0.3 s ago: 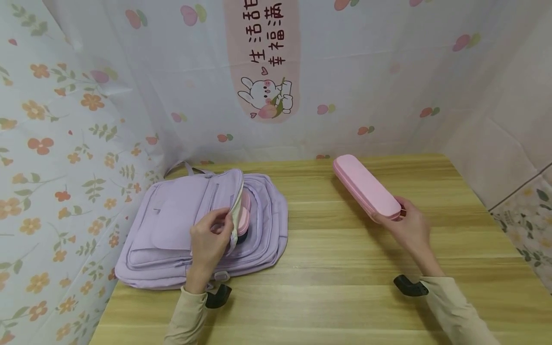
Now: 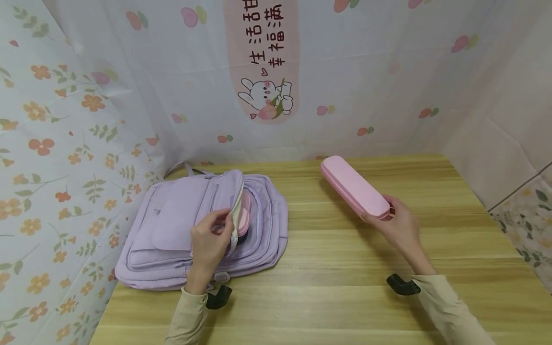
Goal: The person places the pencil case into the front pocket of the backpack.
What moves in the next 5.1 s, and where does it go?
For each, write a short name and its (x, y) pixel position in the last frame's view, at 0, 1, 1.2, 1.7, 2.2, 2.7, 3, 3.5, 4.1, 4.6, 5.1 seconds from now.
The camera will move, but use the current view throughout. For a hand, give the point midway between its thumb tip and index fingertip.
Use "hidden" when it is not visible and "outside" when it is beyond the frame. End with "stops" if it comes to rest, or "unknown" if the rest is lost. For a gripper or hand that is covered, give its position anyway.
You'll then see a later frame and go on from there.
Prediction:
pink pencil case: (354, 188) (304, 195) (294, 198) (276, 199) (270, 193) (261, 190) (257, 191) (253, 193) (251, 195) (248, 200) hidden
left hand: (232, 214) (232, 213) (232, 213) (232, 210) (232, 210) (234, 211) (236, 211) (237, 212) (239, 213) (242, 217) (257, 222)
right hand: (377, 206) (331, 208) (322, 210) (305, 205) (302, 194) (289, 189) (280, 190) (263, 195) (262, 197) (250, 201) (271, 203)

